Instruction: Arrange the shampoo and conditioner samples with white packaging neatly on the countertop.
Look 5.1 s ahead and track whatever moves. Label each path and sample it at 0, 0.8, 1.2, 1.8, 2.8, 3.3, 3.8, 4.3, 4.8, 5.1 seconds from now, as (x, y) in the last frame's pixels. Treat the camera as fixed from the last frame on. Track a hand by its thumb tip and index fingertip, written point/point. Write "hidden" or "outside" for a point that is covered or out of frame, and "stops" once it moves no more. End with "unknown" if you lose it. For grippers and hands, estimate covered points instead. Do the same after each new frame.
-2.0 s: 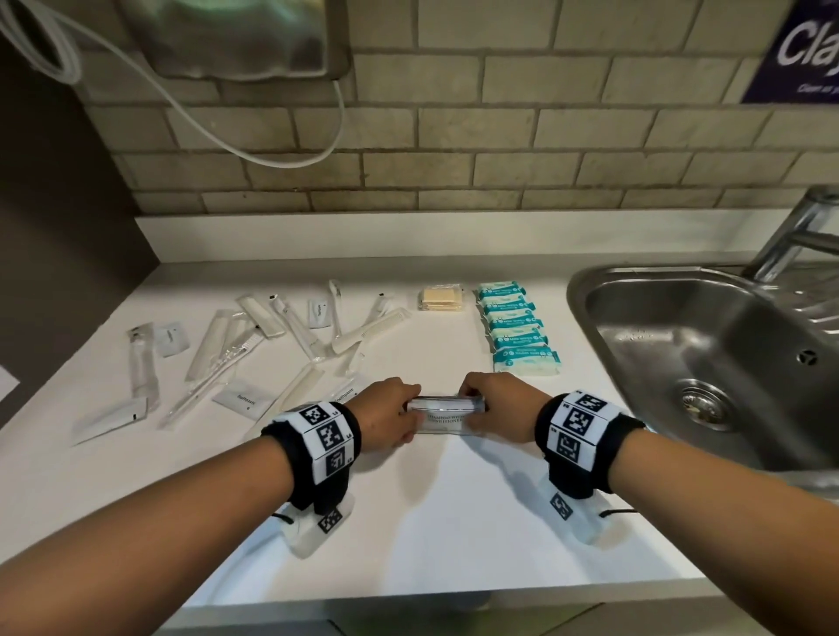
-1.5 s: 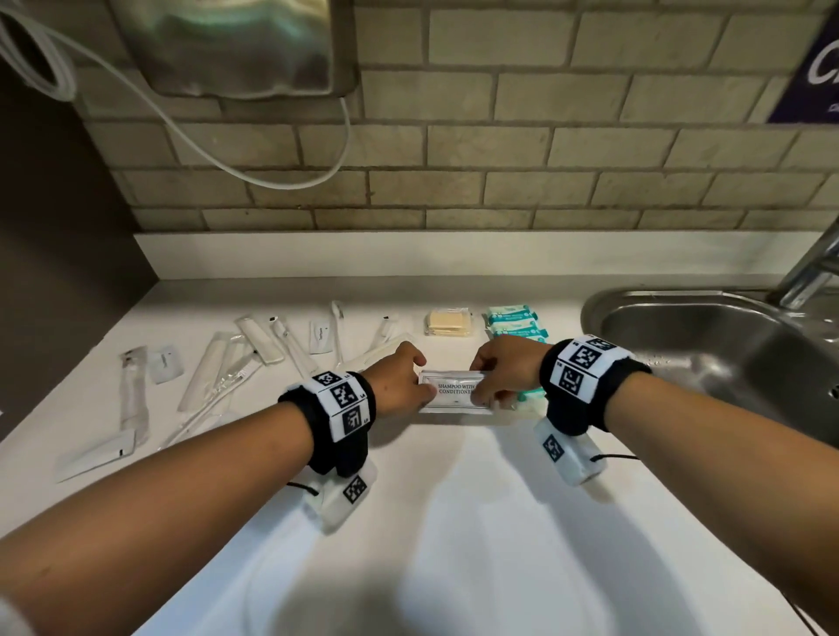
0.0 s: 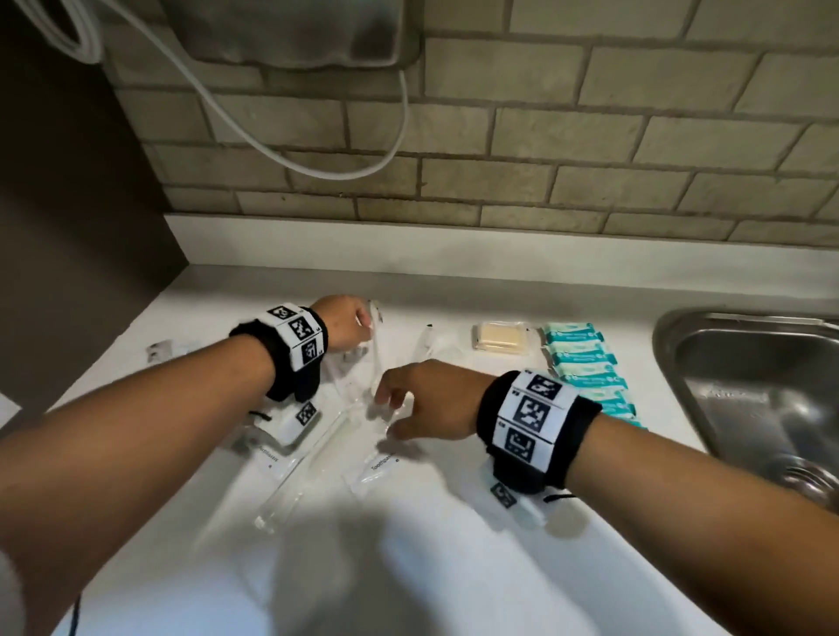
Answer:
small white sachet: hidden (351, 329) (335, 310) (222, 334) (74, 323) (11, 360) (50, 383) (61, 358) (67, 344) (122, 331)
small white sachet: (375, 466) (341, 455) (362, 297) (243, 330) hidden hidden hidden hidden hidden hidden
small white sachet: (273, 458) (273, 458) (273, 458) (273, 458) (180, 421) (154, 386) (125, 348) (161, 306) (189, 348) (222, 285)
small white sachet: (111, 468) (111, 468) (111, 468) (111, 468) (111, 468) (90, 480) (134, 398) hidden hidden hidden
small white sachet: (189, 361) (189, 361) (189, 361) (189, 361) (189, 361) (189, 361) (189, 361) (189, 361) (189, 364) (191, 290)
left hand: (371, 331)/(368, 328) (356, 356)/(344, 345) (339, 314)/(355, 309) (215, 332)/(244, 309) (51, 316)/(66, 300) outside/(1, 336) (43, 365)/(73, 358) (56, 350)/(72, 338) (54, 345)/(73, 330) (117, 339)/(133, 315)
right hand: (385, 434)/(377, 405) (357, 450)/(348, 436) (367, 310)/(367, 308) (275, 325)/(267, 311) (176, 432)/(186, 423) (106, 496)/(111, 456) (110, 389)/(117, 380) (146, 328)/(161, 314) (191, 383)/(202, 364) (204, 316)/(208, 307)

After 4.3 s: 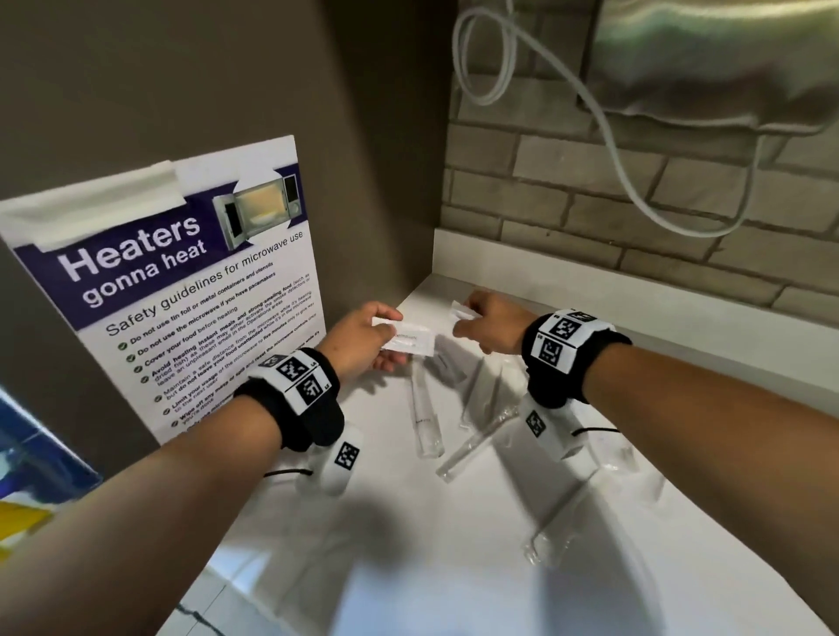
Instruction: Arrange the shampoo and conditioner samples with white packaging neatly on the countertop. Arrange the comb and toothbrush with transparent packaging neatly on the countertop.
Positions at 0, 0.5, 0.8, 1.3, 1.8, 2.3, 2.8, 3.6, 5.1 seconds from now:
small white sachet: (406, 338) (401, 324) (450, 327) outside outside outside outside outside outside
small white sachet: (464, 312) (446, 351) (527, 308) hidden hidden hidden hidden hidden hidden
small white sachet: (447, 366) (447, 365) (504, 307) outside outside outside hidden hidden hidden
left hand: (391, 328)/(402, 322) (379, 322)/(396, 314) (427, 331)/(443, 314) outside outside outside outside outside (795, 478)/(790, 451)
right hand: (452, 329)/(462, 319) (446, 384)/(454, 369) (507, 333)/(512, 325) outside outside outside outside outside outside

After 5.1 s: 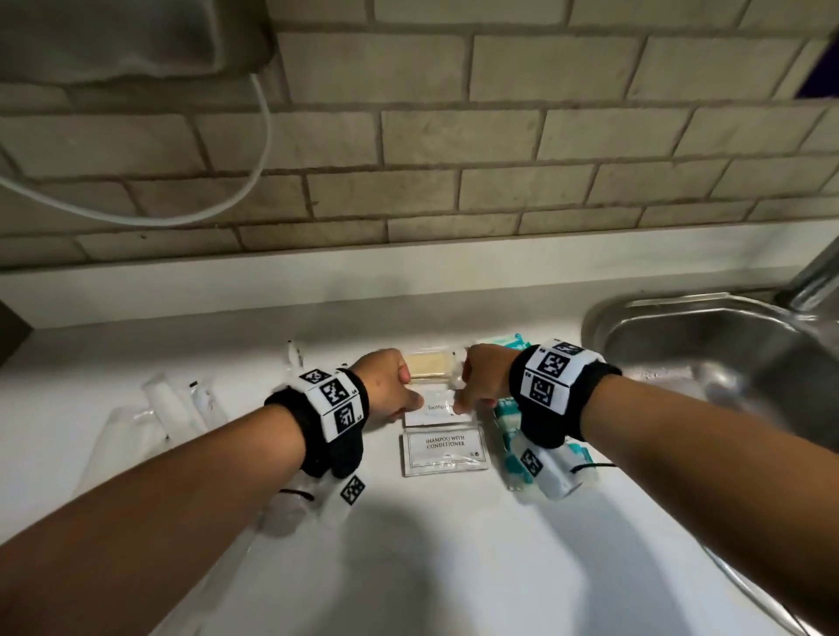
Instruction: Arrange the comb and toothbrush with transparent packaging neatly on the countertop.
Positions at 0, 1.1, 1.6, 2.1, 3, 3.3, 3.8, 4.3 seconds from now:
toothbrush in clear wrapper: (110, 521) (110, 521) (110, 521) (110, 521) (110, 521) (110, 521) (80, 523) outside
comb in clear wrapper: (207, 594) (207, 594) (183, 594) (44, 475) (44, 475) (35, 467) (30, 499) (30, 499)
comb in clear wrapper: (172, 408) (172, 408) (172, 408) (172, 408) (172, 408) (172, 408) (166, 403) (145, 434)
comb in clear wrapper: hidden (293, 459) (293, 445) (159, 487) (129, 443) (138, 440) hidden hidden
left hand: (421, 403)/(408, 383) (260, 464)/(226, 452) (232, 562)/(207, 546) (92, 416)/(52, 456) (111, 481)/(57, 452) (35, 459)/(39, 465) (118, 523)/(92, 507) outside
right hand: (458, 411)/(472, 404) (330, 421)/(358, 431) (311, 439)/(351, 389) (208, 477)/(222, 451) (165, 432)/(196, 397) (176, 436)/(201, 410) (178, 445)/(204, 436) (142, 492)/(187, 475)

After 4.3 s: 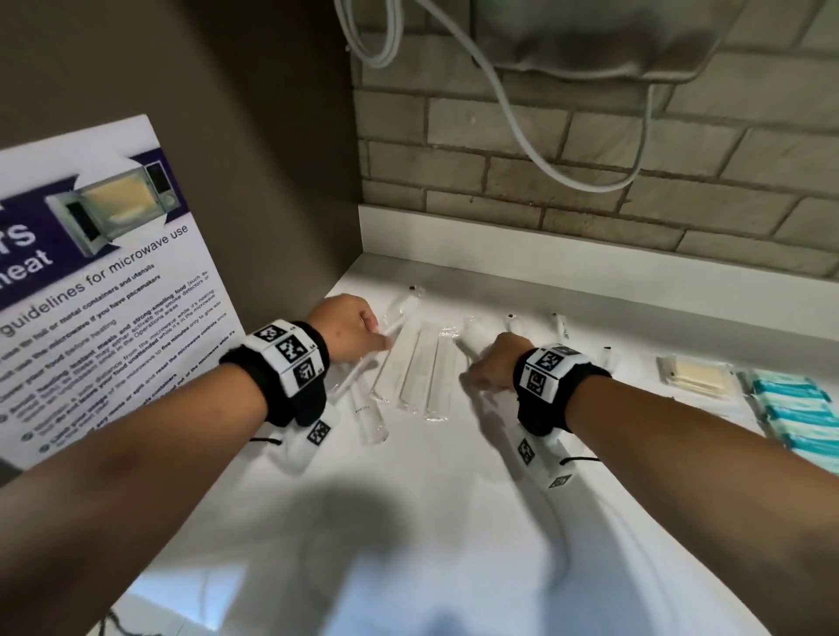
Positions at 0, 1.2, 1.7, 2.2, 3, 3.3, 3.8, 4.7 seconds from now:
toothbrush in clear wrapper: (378, 341) (517, 398) (554, 441) (604, 378) (659, 435) (687, 420) (687, 420) (637, 436)
toothbrush in clear wrapper: (513, 325) (513, 325) (539, 438) (562, 370) (568, 412) (584, 410) (583, 407) (570, 400)
toothbrush in clear wrapper: (561, 328) (561, 328) (561, 328) (561, 328) (613, 407) (615, 387) (615, 377) (615, 377)
toothbrush in clear wrapper: (608, 358) (610, 384) (615, 444) (640, 425) (640, 382) stops
left hand: (393, 342)/(376, 334) (534, 372)/(512, 341) (585, 404)/(569, 360) (628, 463)/(612, 407) (598, 449)/(576, 402) (610, 468)/(560, 441) (605, 449)/(586, 398) (565, 440)/(551, 380)
right hand: (469, 384)/(486, 387) (556, 427)/(557, 401) (612, 487)/(610, 437) (655, 466)/(639, 434) (623, 452)/(621, 410) (608, 455)/(610, 425) (617, 455)/(614, 420) (592, 436)/(593, 403)

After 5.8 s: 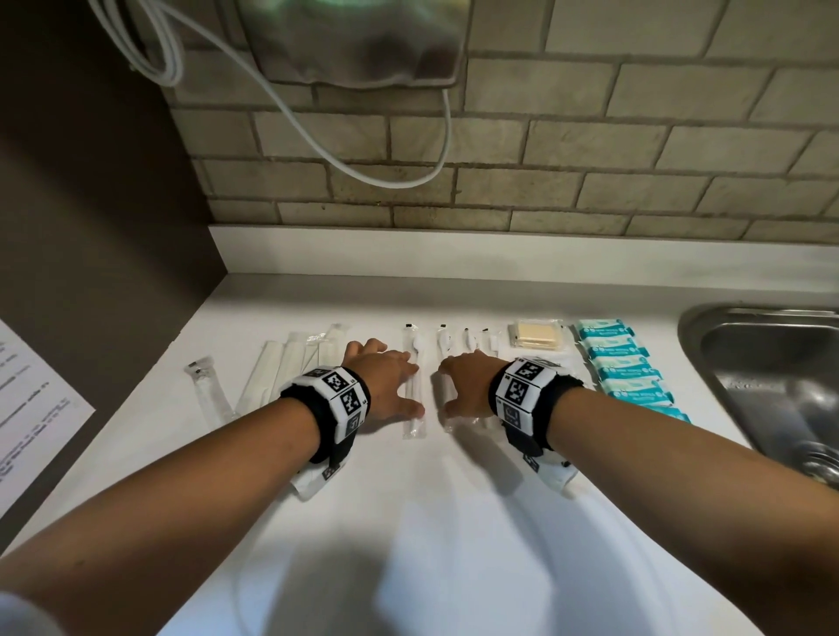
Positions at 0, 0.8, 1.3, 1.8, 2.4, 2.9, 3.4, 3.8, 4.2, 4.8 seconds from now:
toothbrush in clear wrapper: (211, 392) (230, 416) (197, 402) (265, 348) (383, 380) (379, 379) (376, 385) (381, 381) (391, 380) (408, 335)
toothbrush in clear wrapper: (413, 380) (380, 361) (380, 361) (380, 361) (380, 361) (380, 361) (380, 361) (400, 371) (403, 373) (411, 332)
toothbrush in clear wrapper: (444, 367) (436, 343) (436, 343) (436, 343) (436, 343) (436, 343) (436, 343) (436, 343) (436, 343) (448, 364)
left hand: (428, 408)/(417, 366) (241, 384)/(203, 376) (200, 395)/(182, 373) (268, 337)/(256, 312) (380, 374)/(375, 363) (391, 378)/(376, 361) (384, 374)/(380, 364) (388, 402)/(391, 369) (396, 401)/(393, 370) (458, 419)/(448, 380)
right hand: (441, 410)/(445, 369) (290, 412)/(285, 369) (271, 419)/(285, 400) (279, 406)/(284, 361) (402, 415)/(407, 361) (400, 407)/(405, 353) (408, 411)/(415, 353) (409, 409)/(418, 356) (412, 405)/(419, 354) (464, 410)/(463, 369)

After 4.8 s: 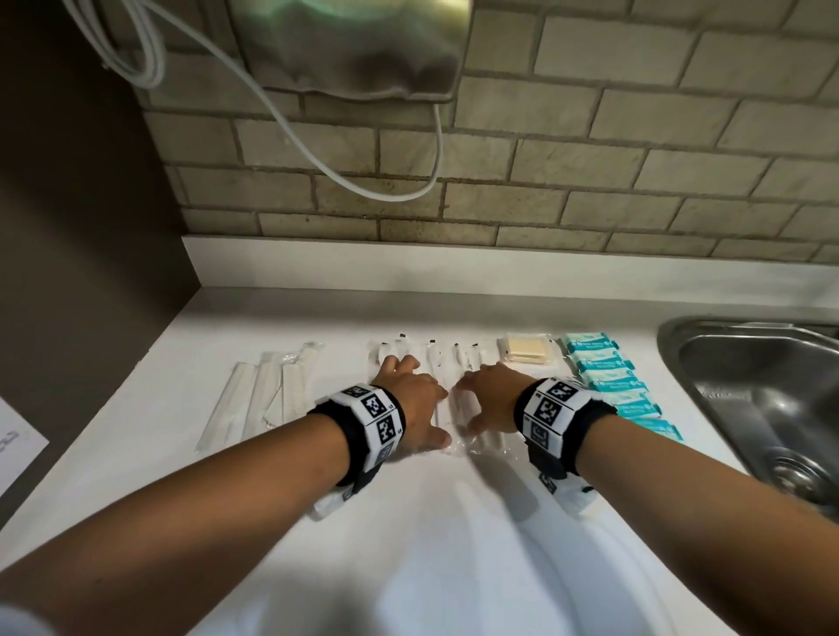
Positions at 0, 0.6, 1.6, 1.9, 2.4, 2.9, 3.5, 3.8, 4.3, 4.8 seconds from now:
toothbrush in clear wrapper: (399, 351) (382, 428) (386, 355) stops
toothbrush in clear wrapper: (406, 349) (408, 396) (400, 351) stops
toothbrush in clear wrapper: (440, 380) (442, 393) (430, 358) stops
comb in clear wrapper: (227, 407) (227, 407) (227, 407) (227, 407) (230, 394) (180, 397) (203, 388) (206, 376) (215, 368) (215, 368)
comb in clear wrapper: (264, 393) (264, 393) (264, 393) (264, 393) (264, 393) (208, 397) (224, 388) (239, 376) (252, 357) (255, 358)
comb in clear wrapper: (281, 392) (281, 392) (287, 400) (294, 397) (289, 401) (248, 393) (278, 385) (288, 399) (304, 397) (308, 395)
comb in clear wrapper: (302, 366) (302, 366) (289, 377) (287, 376) (287, 376) (287, 376) (277, 377) (272, 378) (302, 376) (304, 387)
comb in clear wrapper: (295, 392) hidden (332, 400) (337, 380) (321, 364) (321, 364) hidden hidden hidden hidden
left hand: (456, 439)/(442, 397) (418, 392)/(418, 378) (297, 418)/(309, 405) (312, 422)/(318, 396) (253, 411)/(252, 403) (209, 423)/(220, 386) (242, 398)/(251, 367) (297, 427)/(297, 381) (310, 423)/(312, 380) (307, 428)/(315, 381)
right hand: (461, 428)/(456, 385) (446, 388)/(446, 371) (329, 396)/(336, 388) (329, 414)/(337, 398) (297, 423)/(289, 380) (234, 429)/(248, 404) (254, 412)/(275, 365) (307, 431)/(318, 392) (329, 403)/(338, 375) (329, 428)/(337, 408)

